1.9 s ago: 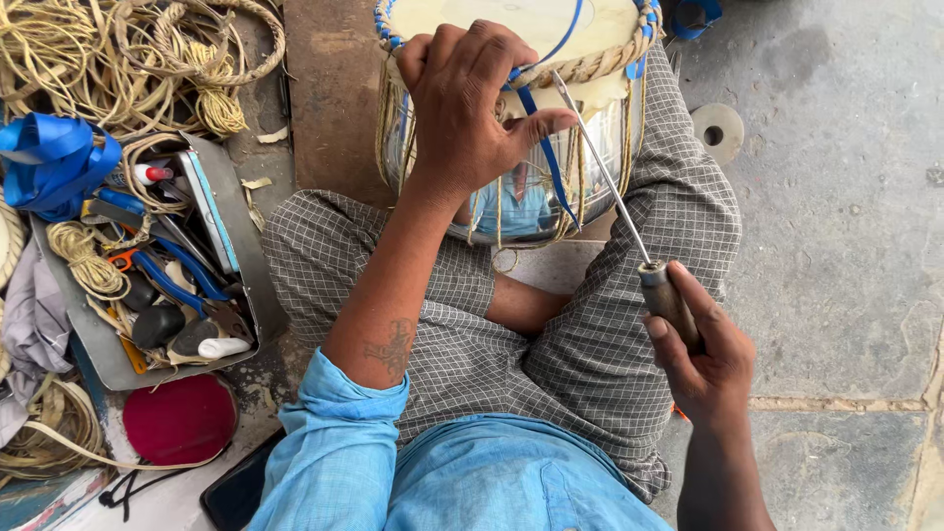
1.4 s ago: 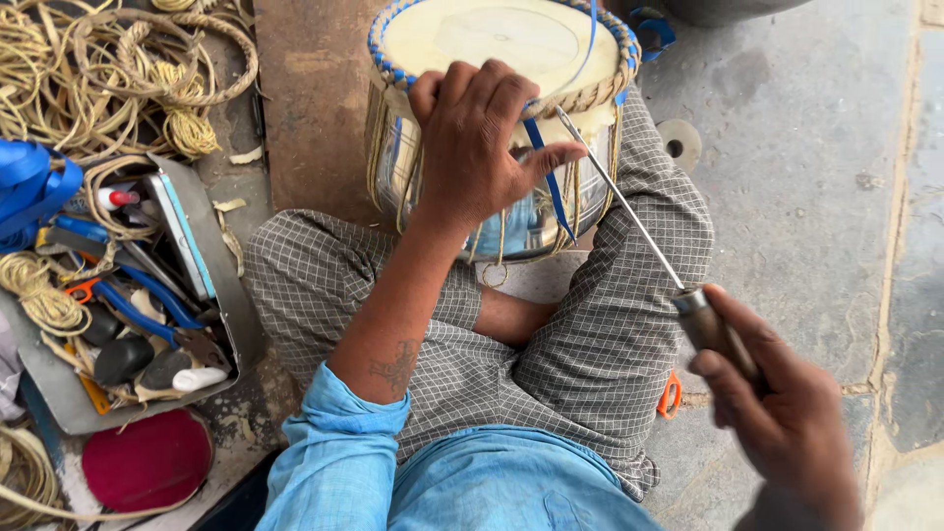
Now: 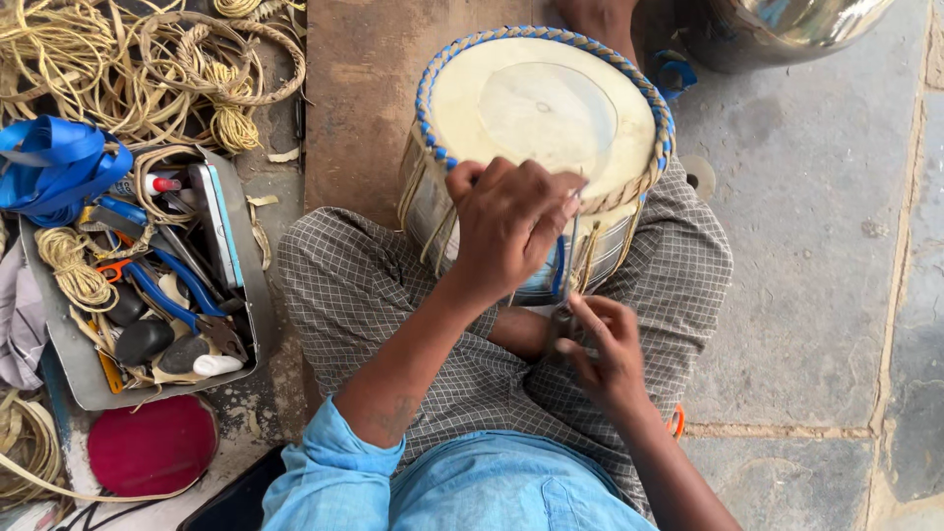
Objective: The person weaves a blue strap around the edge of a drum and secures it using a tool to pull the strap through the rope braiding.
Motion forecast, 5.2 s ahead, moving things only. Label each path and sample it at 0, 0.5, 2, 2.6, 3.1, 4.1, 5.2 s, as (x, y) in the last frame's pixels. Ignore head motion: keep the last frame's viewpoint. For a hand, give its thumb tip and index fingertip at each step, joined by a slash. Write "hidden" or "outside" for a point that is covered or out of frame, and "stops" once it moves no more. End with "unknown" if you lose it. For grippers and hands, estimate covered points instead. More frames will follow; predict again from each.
drum with braided rim: (537, 148) (546, 167) (557, 168) (526, 148) (544, 159) (552, 148) (557, 171)
awl with wooden handle: (565, 295) (568, 334) (568, 334) (655, 460) hidden hidden hidden
thin blue strap: (559, 258) (580, 282) (552, 234) (512, 208) (558, 234) (569, 242) (555, 294)
left hand: (577, 202)/(578, 191) (569, 231)/(569, 229) (562, 237)/(545, 235) (535, 202)/(508, 196) (575, 236)/(559, 230) (567, 222)/(569, 206) (556, 261)/(553, 257)
right hand: (570, 333)/(585, 298) (598, 341)/(583, 328) (582, 325)/(585, 299) (644, 396)/(632, 367) (693, 281)/(696, 272) (580, 285)/(571, 280) (532, 297)/(547, 300)

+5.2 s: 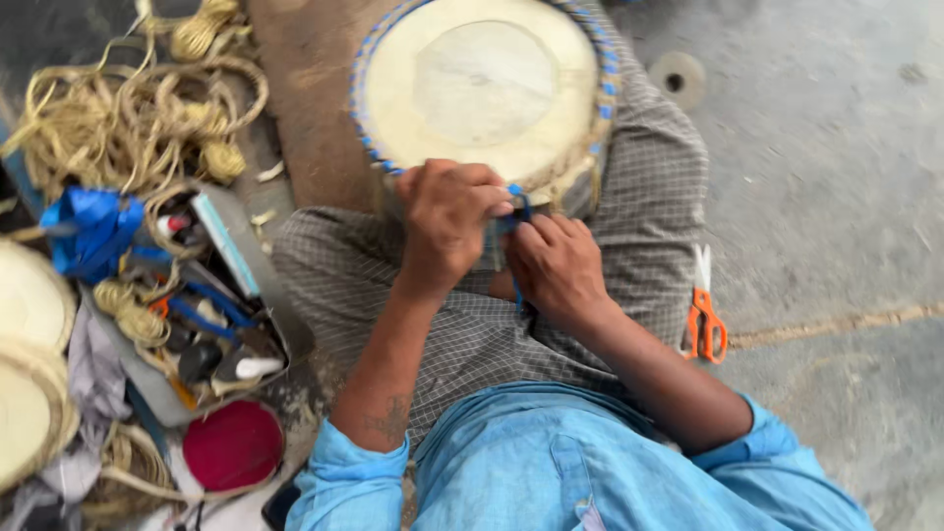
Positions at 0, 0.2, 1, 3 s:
drum with braided rim: (487, 106) (472, 113) (490, 125) (485, 142)
awl with wooden handle: hidden hidden (846, 235) (478, 90)
thin blue strap: (519, 236) (527, 233) (497, 263) (473, 223)
left hand: (509, 202)/(503, 198) (504, 206)/(496, 201) (479, 213)/(475, 208) (472, 186)/(470, 183)
right hand: (503, 244)/(518, 244) (595, 256)/(602, 258) (825, 236)/(850, 228) (430, 20)/(438, 43)

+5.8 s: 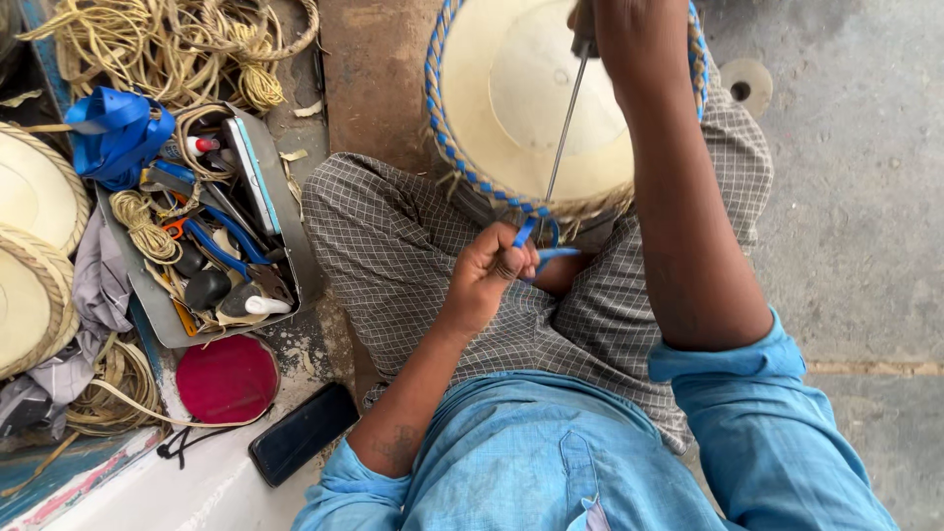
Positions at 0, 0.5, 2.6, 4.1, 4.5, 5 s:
drum with braided rim: (561, 96) (561, 96) (561, 96) (561, 96) (547, 83) (542, 86)
awl with wooden handle: (580, 74) (560, 78) hidden hidden hidden hidden
thin blue strap: (531, 242) (511, 245) (530, 239) (525, 213) (550, 185) (553, 200)
left hand: (516, 255)/(520, 265) (497, 248)/(514, 259) (519, 244)/(518, 236) (498, 211)/(490, 201) (520, 201)/(509, 181) (523, 215)/(509, 196)
right hand: outside (548, 276)/(555, 272) unknown

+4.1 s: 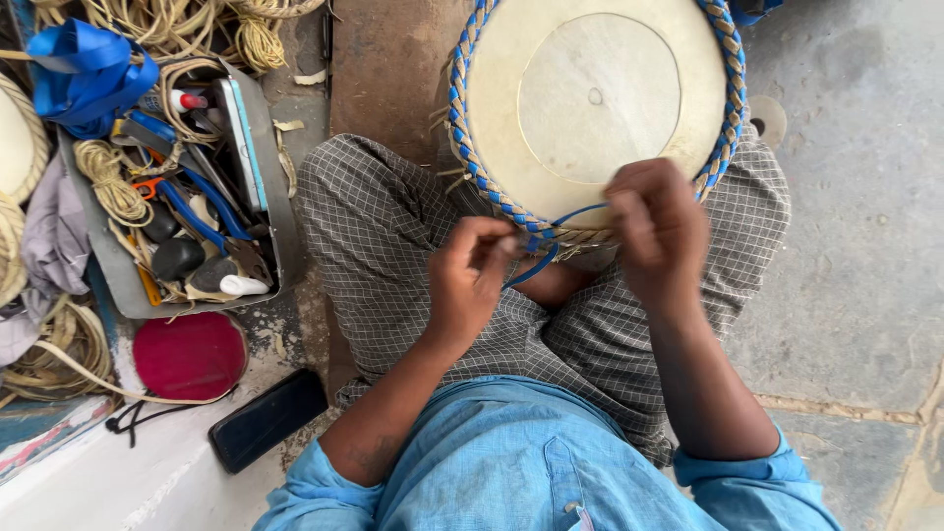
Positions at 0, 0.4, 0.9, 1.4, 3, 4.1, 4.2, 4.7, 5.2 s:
awl with wooden handle: hidden hidden hidden hidden (737, 153) (590, 121) stops
thin blue strap: (549, 243) (582, 222) (580, 234) (590, 229) (586, 183) (547, 231) (543, 254) (541, 256) (539, 264)
left hand: (518, 236)/(511, 224) (544, 229)/(537, 208) (543, 243)/(533, 222) (551, 247)/(550, 226) (555, 244)/(568, 208) (531, 255)/(524, 246) (538, 276)/(535, 269) (533, 291)/(537, 287) (549, 279)/(546, 274)
right hand: (609, 188)/(613, 186) (562, 199)/(568, 198) (566, 193)/(573, 195) (701, 294)/(707, 282) (740, 77)/(785, 57) (725, 17)/(732, 24) (725, 143)/(728, 139) (538, 322)/(533, 330) (569, 269)/(578, 260)

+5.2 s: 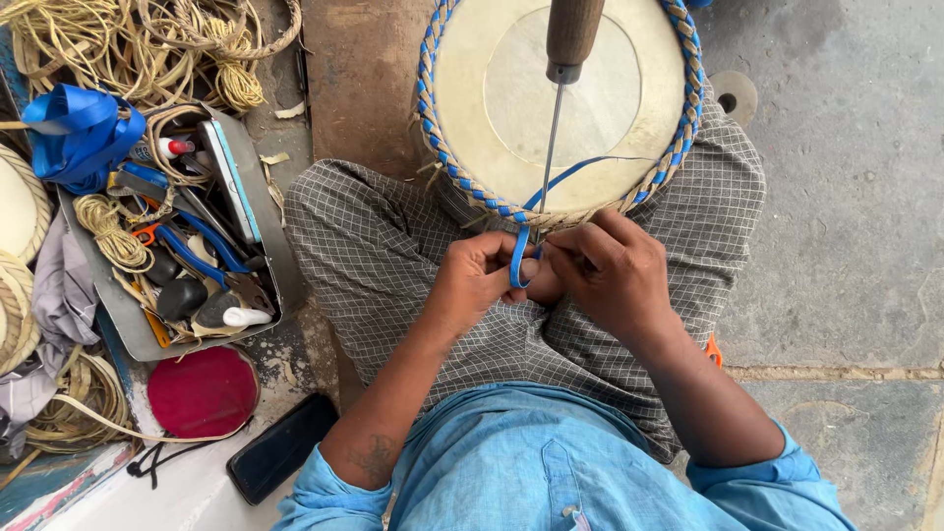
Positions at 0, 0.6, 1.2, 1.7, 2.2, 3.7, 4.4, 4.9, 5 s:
drum with braided rim: (558, 89) (550, 97) (549, 105) (565, 93) (561, 91) (560, 91) (536, 97) (517, 90) (516, 96)
awl with wooden handle: (559, 94) (691, 114) (775, 198) (815, 237) hidden hidden hidden hidden hidden
thin blue strap: (521, 251) (518, 232) (523, 255) (515, 227) (514, 243) (566, 174) (580, 179) (575, 167) (574, 170)
left hand: (533, 265)/(530, 261) (515, 246)/(503, 243) (507, 254)/(507, 243) (499, 237)/(490, 234) (513, 253)/(513, 254) (536, 217)/(520, 194) (536, 228)/(549, 208) (547, 226)/(562, 210) (544, 229)/(559, 210)
right hand: (549, 252)/(557, 242) outside unknown

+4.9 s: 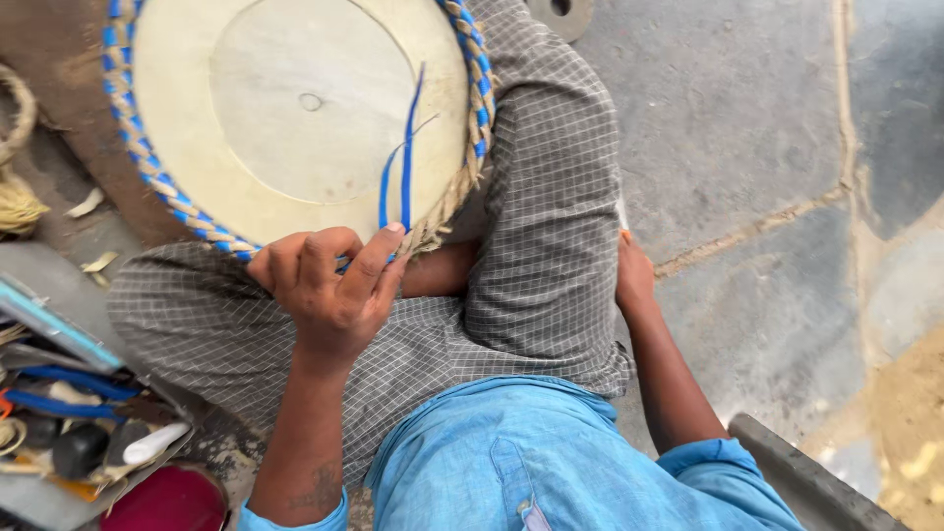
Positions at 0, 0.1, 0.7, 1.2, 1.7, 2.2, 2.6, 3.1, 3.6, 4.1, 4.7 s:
drum with braided rim: (302, 111) (305, 117) (345, 118) (347, 125) (350, 128) (357, 127) (359, 130) (365, 129) (357, 127) (329, 119) (313, 97)
awl with wooden handle: hidden hidden (661, 222) (626, 217) (651, 125) (640, 77) (601, 73) (597, 58) (614, 191) (503, 296) (488, 305)
thin blue strap: (401, 177) (400, 182) (414, 200) (420, 208) (409, 198) (418, 182) (418, 186) (419, 180) (415, 202) (399, 196) (392, 152)
left hand: (402, 247)/(402, 234) (401, 252)/(398, 235) (404, 287)/(378, 254) (401, 279)/(384, 261) (386, 267)/(382, 260) (386, 269)/(383, 255) (386, 271)/(387, 255) (393, 270)/(388, 256) (388, 266)/(383, 255) (387, 259)/(381, 244) (404, 234)/(356, 195)
right hand: (611, 240)/(612, 229) (602, 251)/(612, 245) (720, 200)/(718, 182) (516, 255)/(421, 237) (520, 214)/(465, 223) (531, 210)/(483, 229) (511, 226)/(475, 257) (508, 201)/(467, 233) (516, 236)/(438, 237) (437, 240)/(409, 222) (472, 315)/(461, 313)

